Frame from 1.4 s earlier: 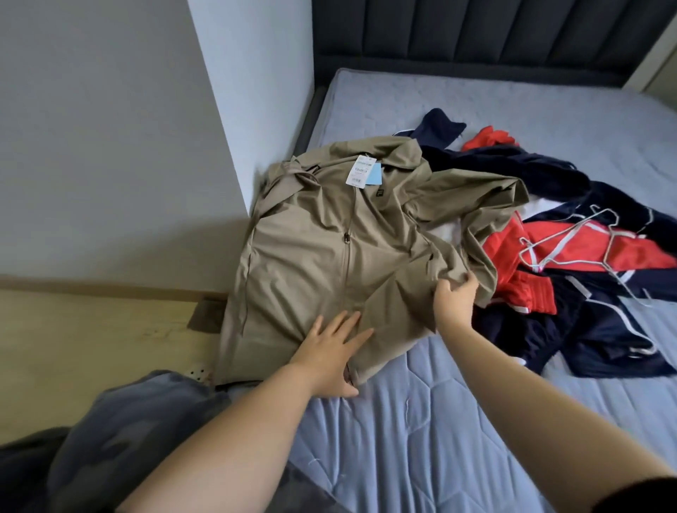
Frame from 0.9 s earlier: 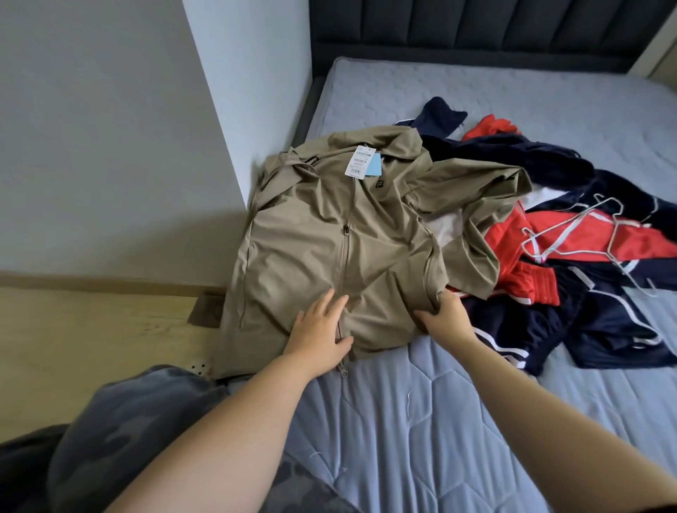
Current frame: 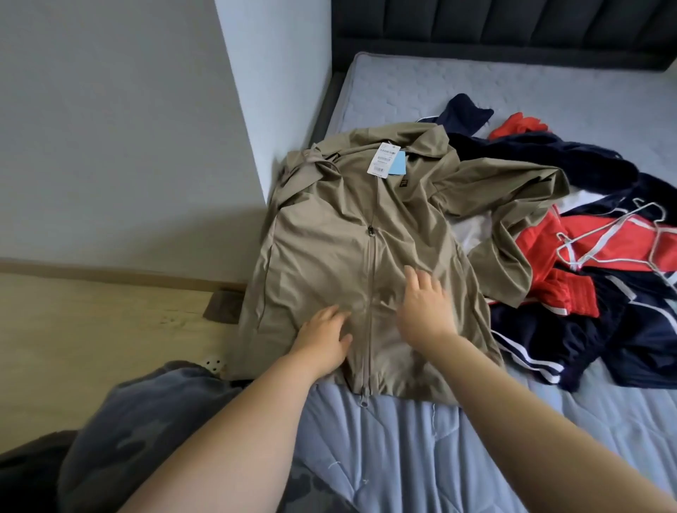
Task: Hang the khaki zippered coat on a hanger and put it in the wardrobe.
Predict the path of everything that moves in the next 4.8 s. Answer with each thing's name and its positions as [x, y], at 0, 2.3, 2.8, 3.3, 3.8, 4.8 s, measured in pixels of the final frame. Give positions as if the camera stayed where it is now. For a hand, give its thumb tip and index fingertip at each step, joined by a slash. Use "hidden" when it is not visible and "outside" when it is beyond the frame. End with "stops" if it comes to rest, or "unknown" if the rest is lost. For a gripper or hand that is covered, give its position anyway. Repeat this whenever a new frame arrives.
white wire hanger: [635, 257] hidden [640, 245] [531, 191] [430, 233] [351, 204]
left hand: [351, 331]/[347, 305] [447, 323]/[448, 297] [404, 324]/[409, 295] [342, 317]/[344, 299] [315, 292]/[321, 287] [283, 259]/[306, 259]

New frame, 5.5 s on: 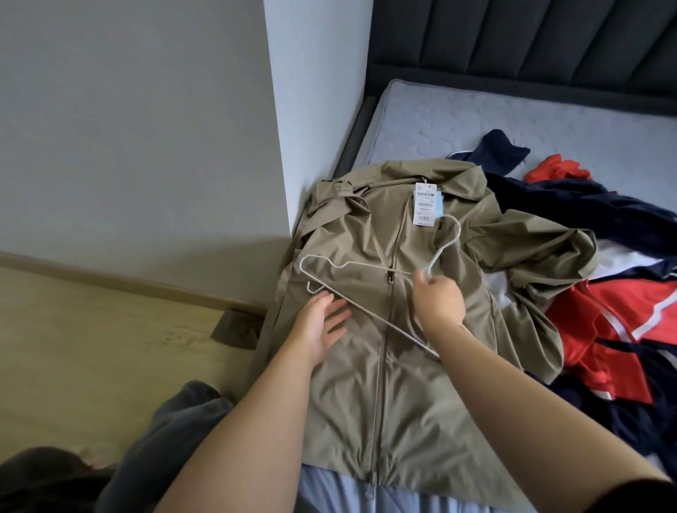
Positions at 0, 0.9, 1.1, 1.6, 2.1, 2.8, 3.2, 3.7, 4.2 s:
khaki zippered coat: [389, 317] [385, 312] [385, 315] [386, 318] [384, 318] [385, 306] [360, 272] [332, 266] [341, 275]
white wire hanger: [402, 293] [421, 293] [422, 294] [423, 287] [435, 229] [404, 199] [418, 187] [384, 119] [463, 133]
left hand: [330, 295]/[332, 289] [366, 233]/[364, 201] [363, 209]/[356, 202] [315, 228]/[323, 223] [290, 230]/[308, 215] [329, 208]/[373, 155] [310, 181]/[374, 150] [226, 154]/[220, 113] [195, 81]/[190, 97]
right hand: [421, 272]/[419, 297] [436, 274]/[445, 277] [434, 275]/[443, 277] [442, 266]/[449, 268] [482, 201]/[477, 212] [397, 172]/[397, 191] [390, 103]/[392, 138] [347, 92]/[378, 80] [451, 98]/[447, 111]

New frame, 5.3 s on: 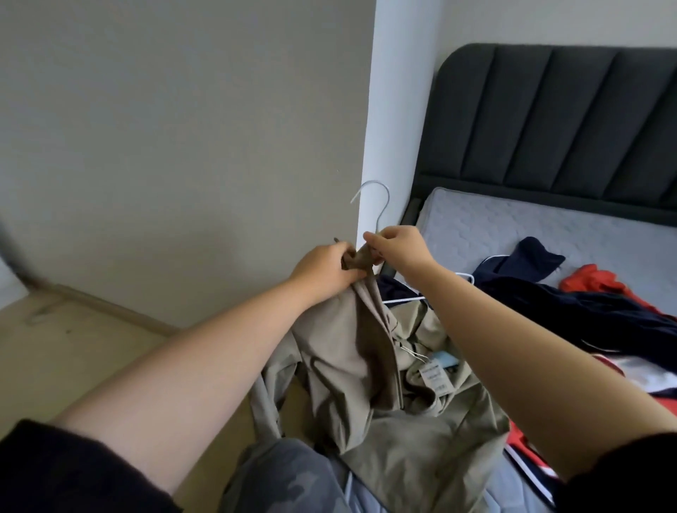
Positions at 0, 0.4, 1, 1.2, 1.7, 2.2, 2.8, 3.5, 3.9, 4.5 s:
khaki zippered coat: [386, 391] [392, 407] [389, 406] [388, 411] [389, 414] [388, 412] [379, 418] [372, 383] [321, 294] [33, 155]
white wire hanger: [379, 270] [337, 267] [343, 283] [342, 287] [343, 294] [346, 288] [344, 307] [353, 285] [281, 163] outside
left hand: [363, 271]/[354, 259] [320, 276]/[311, 284] [323, 287]/[313, 294] [322, 291]/[310, 297] [321, 297]/[308, 302] [324, 290]/[314, 297] [316, 304]/[307, 310] [332, 286]/[327, 294] [261, 160]/[256, 170] outside
right hand: [365, 234]/[371, 253] [441, 309]/[440, 315] [391, 333]/[388, 356] [412, 354]/[416, 363] [436, 353]/[429, 353] [396, 372]/[380, 375] [397, 345]/[401, 359] [401, 259]/[391, 256] [320, 142]/[316, 147] outside

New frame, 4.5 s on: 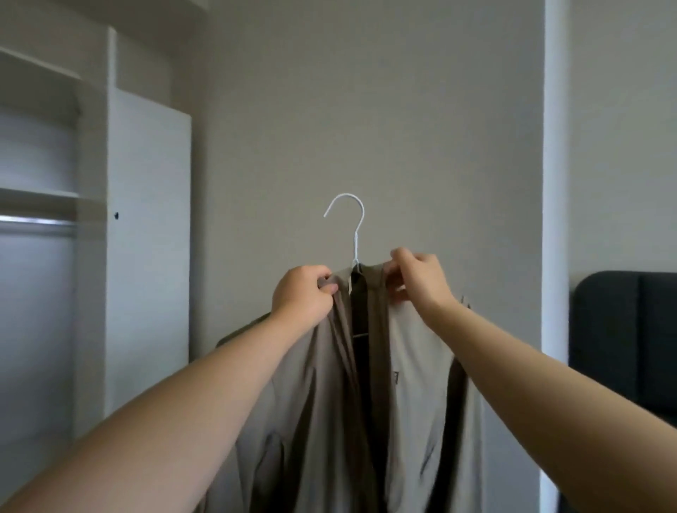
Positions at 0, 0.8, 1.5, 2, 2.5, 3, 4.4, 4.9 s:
khaki zippered coat: [360, 402] [332, 403] [356, 418] [361, 445] [356, 437] [366, 451] [396, 501] [390, 494]
white wire hanger: [358, 296] [327, 294] [358, 299] [358, 324] [351, 306] [364, 325] [389, 359] [380, 346]
left hand: [331, 285]/[327, 291] [296, 281]/[298, 276] [300, 311]/[296, 286] [312, 319]/[304, 333] [303, 303]/[299, 319] [316, 319]/[312, 334] [340, 356]/[330, 367] [328, 347]/[325, 357]
right hand: [389, 264]/[383, 279] [372, 297]/[377, 301] [409, 306]/[411, 310] [408, 327]/[403, 326] [400, 336]/[396, 333] [420, 318]/[421, 310] [439, 353]/[436, 357] [419, 384]/[429, 388]

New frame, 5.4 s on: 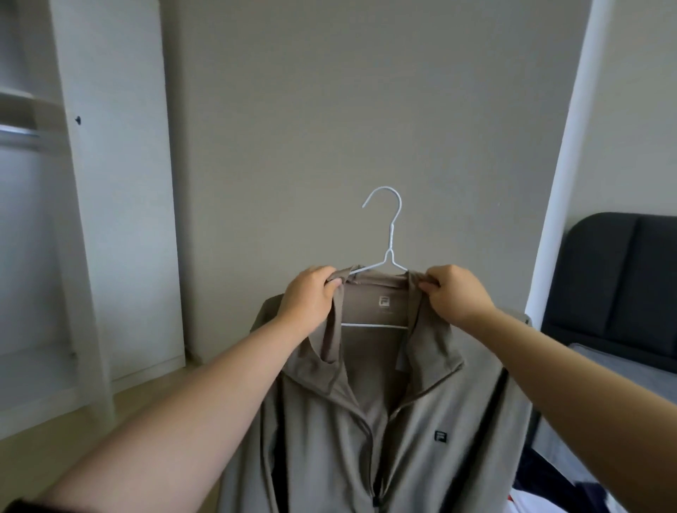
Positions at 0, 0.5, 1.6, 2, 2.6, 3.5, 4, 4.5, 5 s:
khaki zippered coat: [376, 413] [393, 398] outside outside outside outside outside outside outside
white wire hanger: [386, 286] [402, 269] outside outside [624, 511] outside stops
left hand: [338, 277]/[332, 280] [374, 284]/[364, 304] outside outside/[675, 270] [566, 481]/[560, 485] outside outside outside outside
right hand: [424, 283]/[438, 295] [442, 268]/[447, 282] outside outside outside outside outside outside outside

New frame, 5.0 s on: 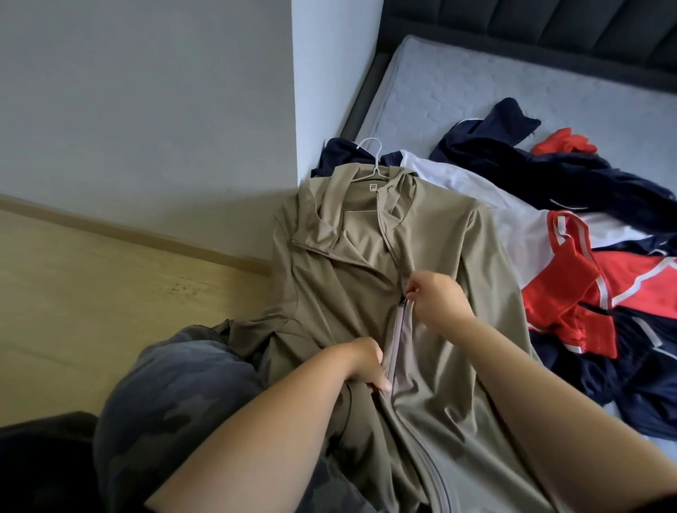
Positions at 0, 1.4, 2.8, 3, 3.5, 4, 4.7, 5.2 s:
khaki zippered coat: [397, 333] [384, 316] [384, 315] [384, 317] [377, 298] [372, 291] [378, 266] hidden
white wire hanger: [374, 184] [374, 184] [374, 184] [374, 184] [374, 184] [373, 185] [395, 135] outside
left hand: [393, 387]/[378, 382] [366, 295]/[354, 300] [364, 269]/[345, 274] [359, 267]/[337, 270] [346, 223]/[337, 204] [351, 229]/[341, 208] [335, 186]/[331, 160] outside
right hand: [414, 294]/[410, 297] [393, 231]/[388, 235] [398, 207]/[393, 211] [390, 209]/[389, 213] [384, 177]/[384, 172] [372, 192]/[378, 199] [390, 119]/[393, 136] outside

